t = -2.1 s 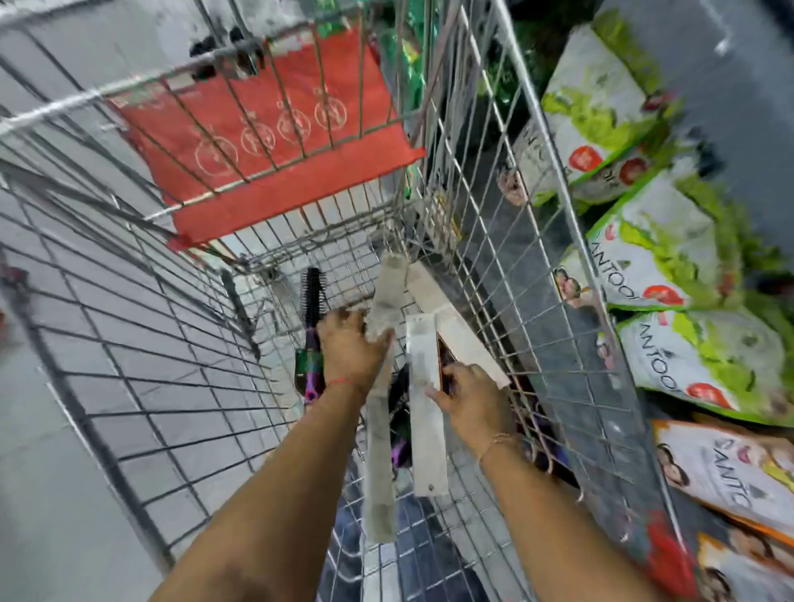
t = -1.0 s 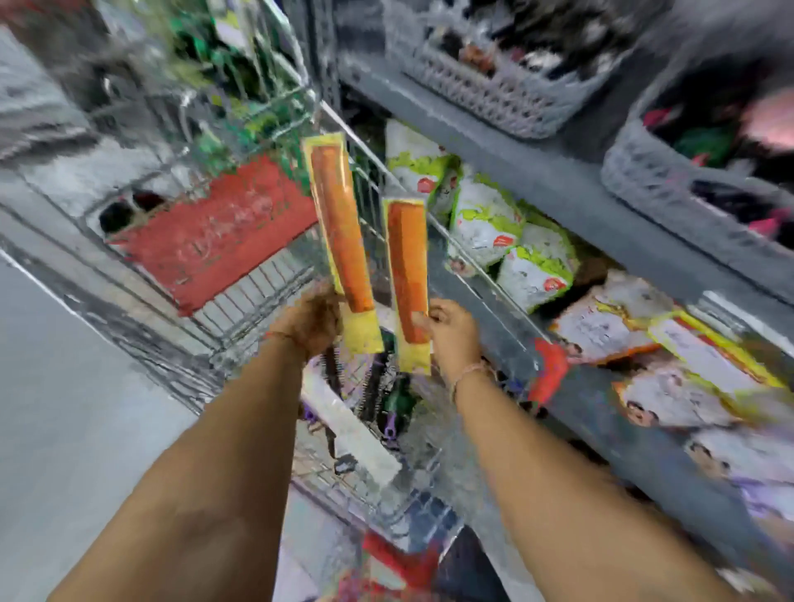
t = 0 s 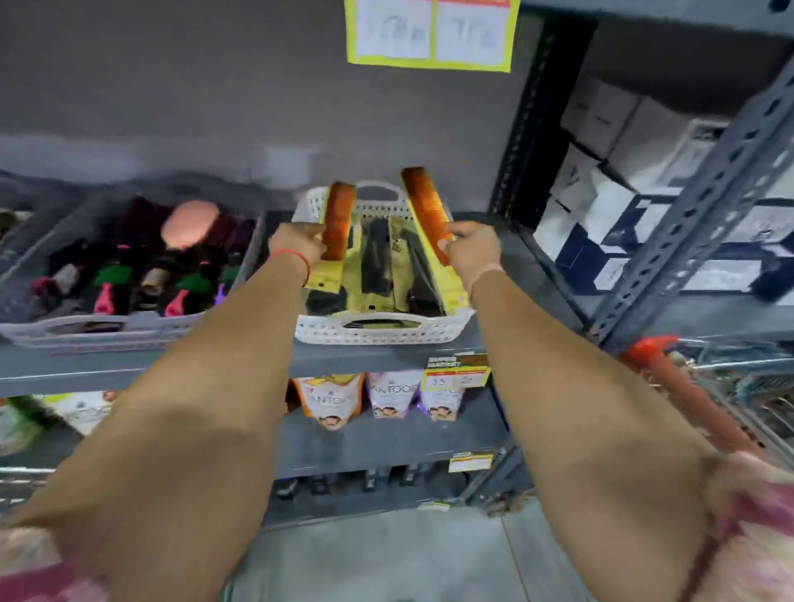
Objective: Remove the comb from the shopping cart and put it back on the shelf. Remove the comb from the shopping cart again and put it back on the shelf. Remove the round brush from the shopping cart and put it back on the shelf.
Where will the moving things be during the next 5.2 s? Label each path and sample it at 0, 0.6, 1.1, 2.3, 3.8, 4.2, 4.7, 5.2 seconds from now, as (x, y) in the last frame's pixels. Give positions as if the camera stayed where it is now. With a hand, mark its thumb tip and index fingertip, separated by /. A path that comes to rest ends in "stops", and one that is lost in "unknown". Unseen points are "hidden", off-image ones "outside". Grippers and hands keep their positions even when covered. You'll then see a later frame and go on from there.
orange comb in yellow pack: (433, 230) (429, 257) (429, 257) (429, 257) (429, 257) (429, 257) hidden hidden
orange comb in yellow pack: outside outside outside outside (363, 265) (338, 273) hidden hidden
orange comb in yellow pack: (43, 552) (43, 552) (43, 552) outside (407, 261) (379, 277) hidden hidden
left hand: (318, 241)/(314, 238) (90, 239)/(111, 267) outside outside (367, 273)/(351, 246) (71, 242)/(63, 253) outside outside
right hand: (442, 245)/(442, 232) (225, 192)/(240, 202) outside outside (421, 291)/(419, 271) (214, 221)/(237, 222) outside (52, 586)/(48, 577)

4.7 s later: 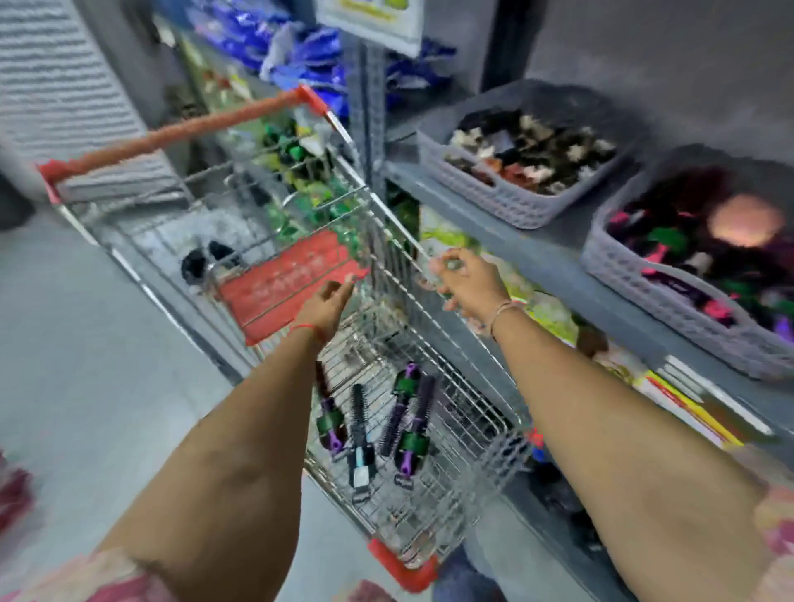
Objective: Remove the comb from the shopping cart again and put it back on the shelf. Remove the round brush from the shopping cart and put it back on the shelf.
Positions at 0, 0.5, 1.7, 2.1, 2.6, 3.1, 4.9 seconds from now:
purple and black round brush: (399, 407) (399, 407) (371, 395) (374, 403) (374, 386) (377, 385) (686, 225)
purple and black round brush: (417, 428) (415, 423) (430, 407) (436, 406) (435, 402) (429, 393) (773, 280)
left hand: (353, 278)/(347, 291) (379, 374)/(364, 379) (368, 379)/(362, 370) (355, 403)/(348, 396) (394, 409)/(401, 403) (396, 407)/(369, 399) (656, 235)/(638, 234)
right hand: (428, 262)/(437, 263) (424, 397)/(420, 387) (441, 425)/(421, 388) (429, 426)/(436, 396) (431, 424)/(442, 404) (431, 415)/(433, 409) outside

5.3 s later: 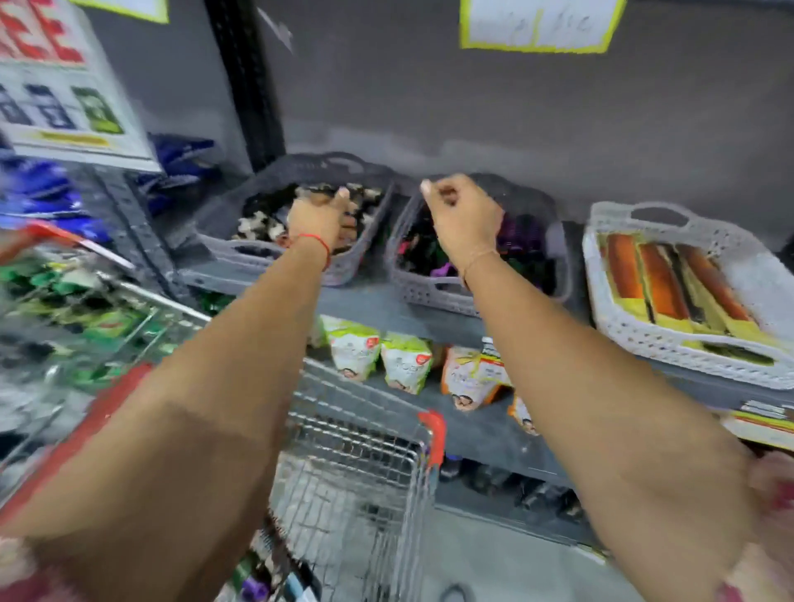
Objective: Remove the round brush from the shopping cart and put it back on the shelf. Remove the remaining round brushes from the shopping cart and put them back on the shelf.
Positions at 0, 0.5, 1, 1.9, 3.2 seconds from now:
purple and black round brush: (230, 546) (230, 546) (231, 549) (268, 513) (463, 232)
blue and black round brush: (284, 556) (284, 556) (278, 551) (290, 477) (506, 219)
left hand: (342, 189)/(352, 212) (175, 451)/(195, 455) (245, 550)/(235, 576) (287, 524)/(282, 522) (447, 234)/(438, 249)
right hand: (424, 184)/(428, 197) (246, 387)/(259, 395) (283, 562)/(287, 541) (300, 507)/(305, 490) (524, 242)/(521, 232)

